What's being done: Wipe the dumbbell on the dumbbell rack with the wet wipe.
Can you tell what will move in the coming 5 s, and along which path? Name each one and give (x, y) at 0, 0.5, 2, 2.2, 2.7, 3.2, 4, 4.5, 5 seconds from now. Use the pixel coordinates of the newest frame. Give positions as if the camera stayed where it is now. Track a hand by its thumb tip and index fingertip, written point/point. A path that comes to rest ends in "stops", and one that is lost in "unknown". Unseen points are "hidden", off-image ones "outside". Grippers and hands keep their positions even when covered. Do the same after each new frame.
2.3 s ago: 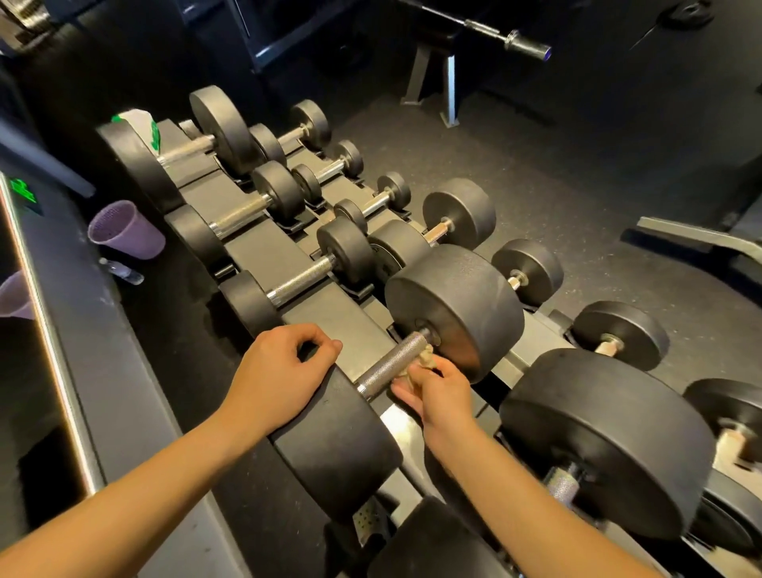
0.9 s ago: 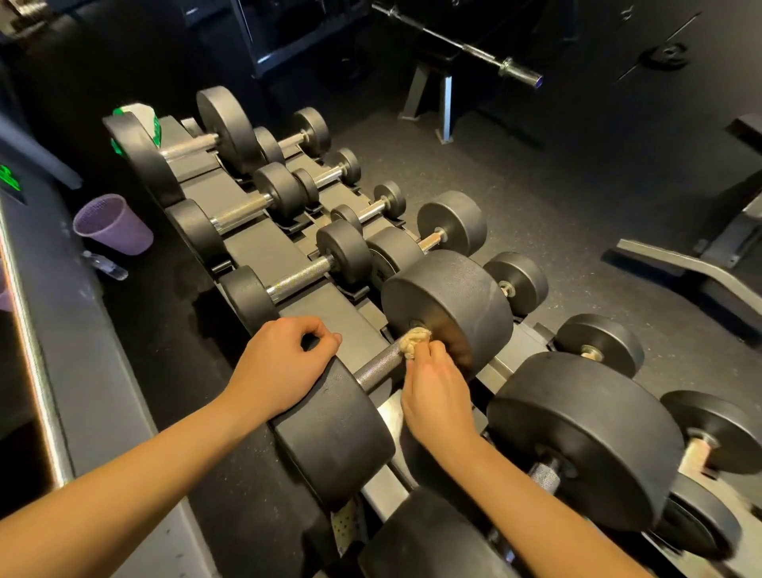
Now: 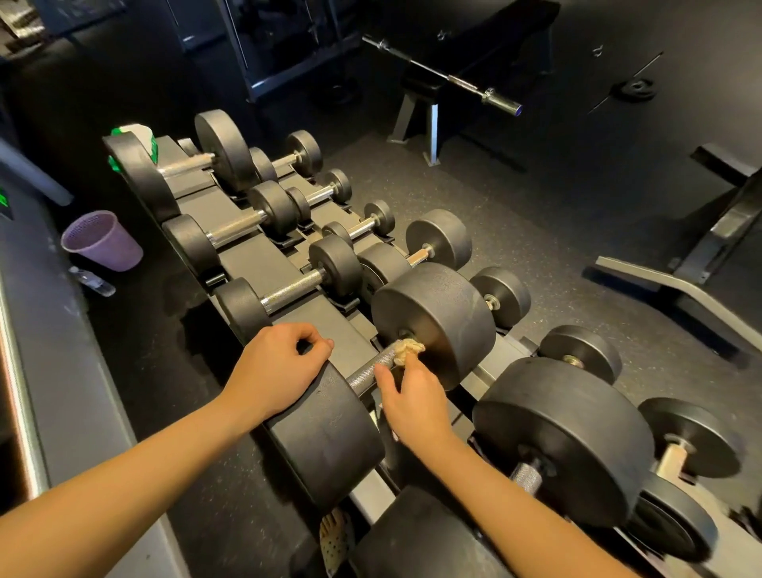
crumpled wet wipe: (407, 349) (389, 348) (383, 365) (405, 366) (368, 395) (367, 395) (395, 379) (382, 382) (352, 362)
right hand: (379, 362)/(387, 367) (384, 374)/(385, 363) (390, 369)/(376, 372) (404, 374)/(394, 365) (374, 396)/(365, 397) (367, 408)/(369, 393) (401, 373)/(396, 358) (387, 371)/(377, 376) (354, 373)/(357, 375)

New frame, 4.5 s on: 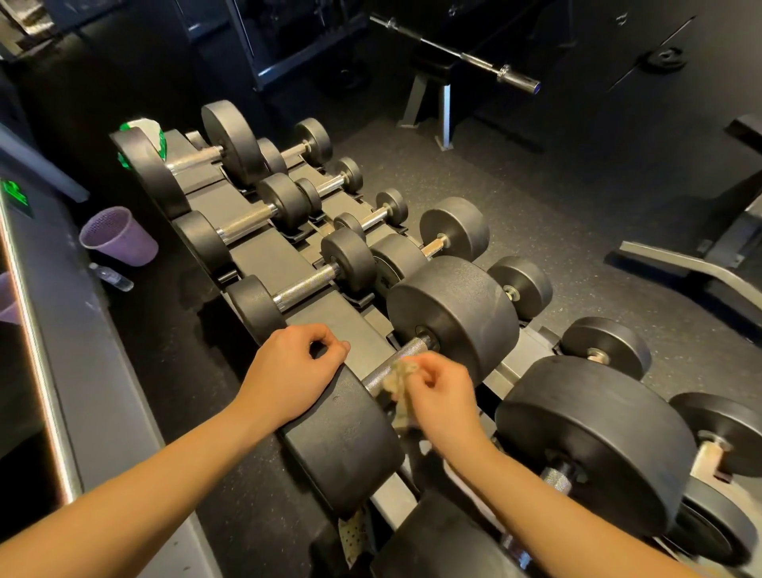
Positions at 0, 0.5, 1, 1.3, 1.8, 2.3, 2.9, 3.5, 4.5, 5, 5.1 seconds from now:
crumpled wet wipe: (400, 384) (369, 362) (384, 357) (423, 348) (389, 388) (406, 336) (378, 369) (224, 285) (304, 271) (275, 284) (290, 283)
left hand: (346, 337)/(343, 355) (347, 337)/(342, 355) (346, 338)/(343, 357) (346, 338)/(343, 357) (346, 337)/(343, 355) (346, 338)/(341, 356) (349, 332)/(345, 345) (226, 291)/(230, 294) (253, 300)/(264, 280) stops
right hand: (406, 371)/(395, 377) (371, 374)/(374, 376) (390, 392)/(377, 370) (422, 363)/(417, 357) (373, 409)/(371, 399) (415, 349)/(416, 334) (391, 354)/(374, 367) (216, 286)/(219, 296) (307, 261)/(318, 267) (279, 296)/(274, 301) (303, 283)/(305, 287)

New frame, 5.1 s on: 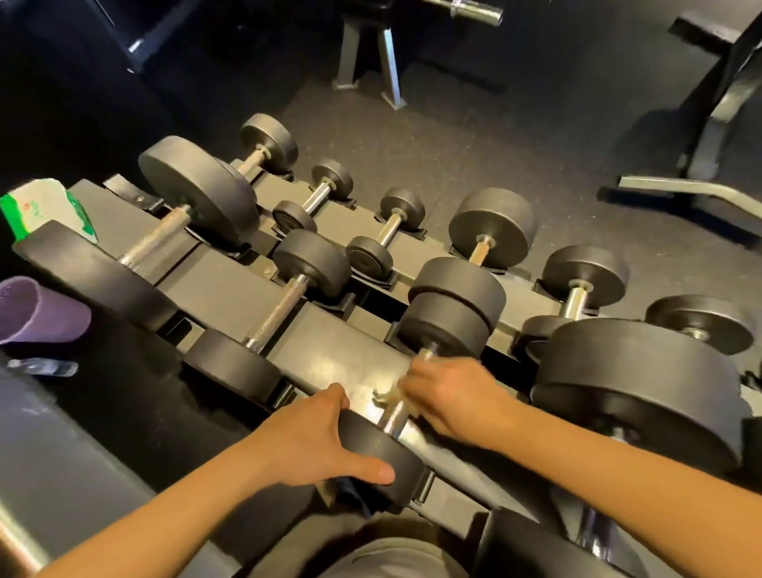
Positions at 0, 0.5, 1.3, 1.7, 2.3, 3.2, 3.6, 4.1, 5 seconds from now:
crumpled wet wipe: (392, 397) (416, 378) (410, 366) (407, 360) (441, 375) (426, 375) (423, 345) stops
left hand: (396, 476)/(357, 410) (396, 474)/(355, 413) (396, 474)/(355, 413) (397, 473)/(354, 414) (395, 474)/(354, 415) (428, 377)/(419, 375) (418, 336)/(416, 328) (418, 344)/(427, 357) (414, 343)/(422, 349)
right hand: (416, 396)/(411, 393) (431, 369)/(432, 375) (378, 399)/(378, 397) (415, 366)/(416, 356) (459, 380)/(446, 378) (419, 390)/(407, 397) (416, 384)/(418, 380) (415, 397)/(412, 388) (411, 396)/(414, 391)

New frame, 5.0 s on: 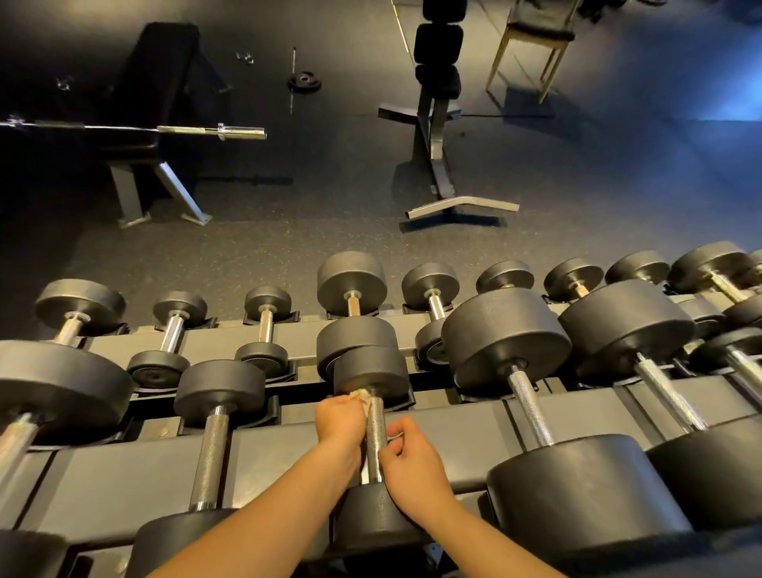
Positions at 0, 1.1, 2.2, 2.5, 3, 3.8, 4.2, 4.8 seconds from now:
crumpled wet wipe: (360, 399) (378, 403) (387, 425) (385, 420) (369, 399) (359, 422) (371, 457) (388, 420)
left hand: (355, 402)/(364, 403) (337, 373)/(343, 355) (362, 369)/(359, 338) stops
right hand: (383, 442)/(382, 436) (389, 393)/(386, 397) (390, 415)/(388, 432) (384, 400)/(384, 432) (372, 408)/(379, 415) (359, 407)/(377, 404) (369, 443)/(381, 446) (397, 413)/(393, 423)

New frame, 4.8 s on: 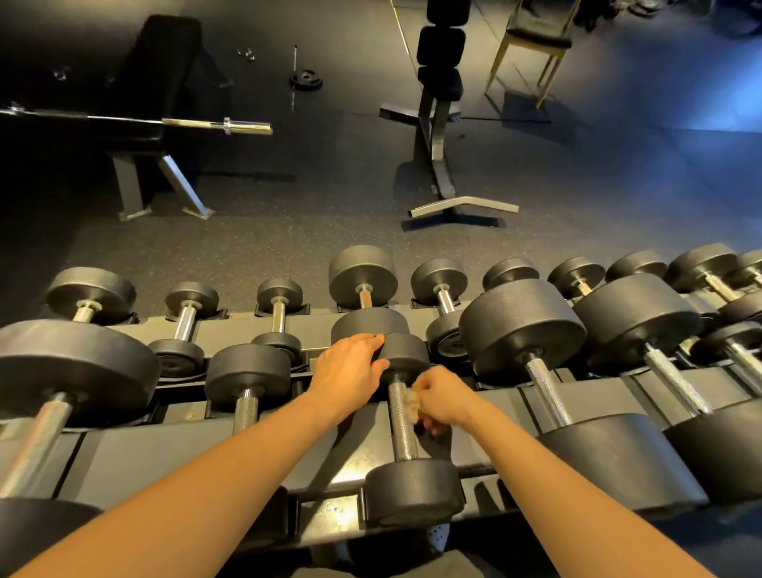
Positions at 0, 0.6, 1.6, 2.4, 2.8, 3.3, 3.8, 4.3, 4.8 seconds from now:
crumpled wet wipe: (412, 404) (411, 436) (243, 432) hidden hidden (229, 460) (214, 445) (243, 452) (271, 459)
left hand: (387, 356)/(383, 329) (381, 392)/(373, 349) (298, 495)/(175, 513) (291, 496)/(184, 508) (291, 497)/(182, 509) (291, 495)/(176, 507) stops
right hand: (421, 397)/(417, 407) (414, 444)/(411, 445) (247, 415)/(233, 418) (232, 482)/(241, 488) (229, 467)/(237, 472) (240, 454)/(245, 454) (223, 435)/(217, 429) (223, 472)/(227, 462) (273, 448)/(276, 465)

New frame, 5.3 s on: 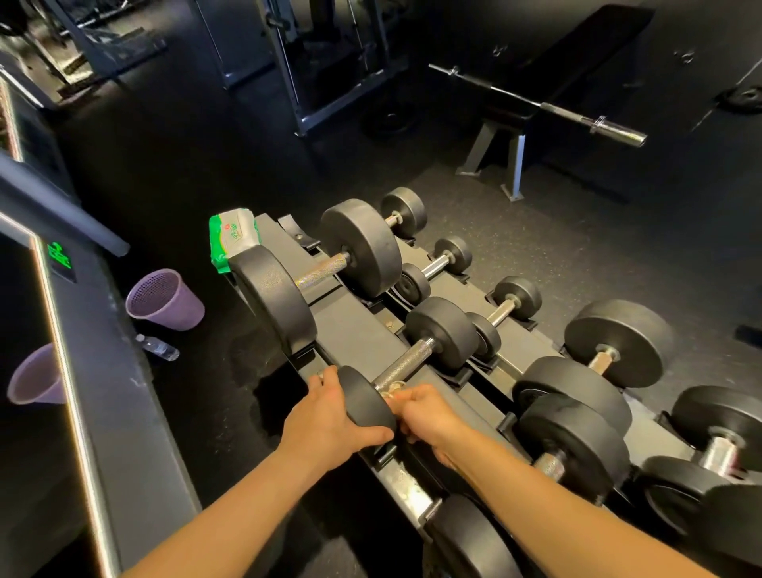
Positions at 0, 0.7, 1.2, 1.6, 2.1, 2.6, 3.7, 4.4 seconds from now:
crumpled wet wipe: (393, 391) (400, 385) (404, 391) (424, 364) (430, 353) (418, 382) (427, 348) (436, 352)
left hand: (395, 431)/(342, 368) (394, 430)/(338, 362) (396, 430)/(340, 363) (395, 429)/(340, 362) (395, 429)/(338, 362) (414, 406)/(396, 341) (426, 339)/(426, 353) (420, 343)/(421, 347)
right hand: (386, 401)/(378, 414) (414, 382)/(405, 390) (413, 403)/(403, 405) (419, 366)/(407, 375) (425, 355)/(413, 353) (413, 380)/(408, 389) (455, 291)/(443, 312) (456, 293)/(446, 314)

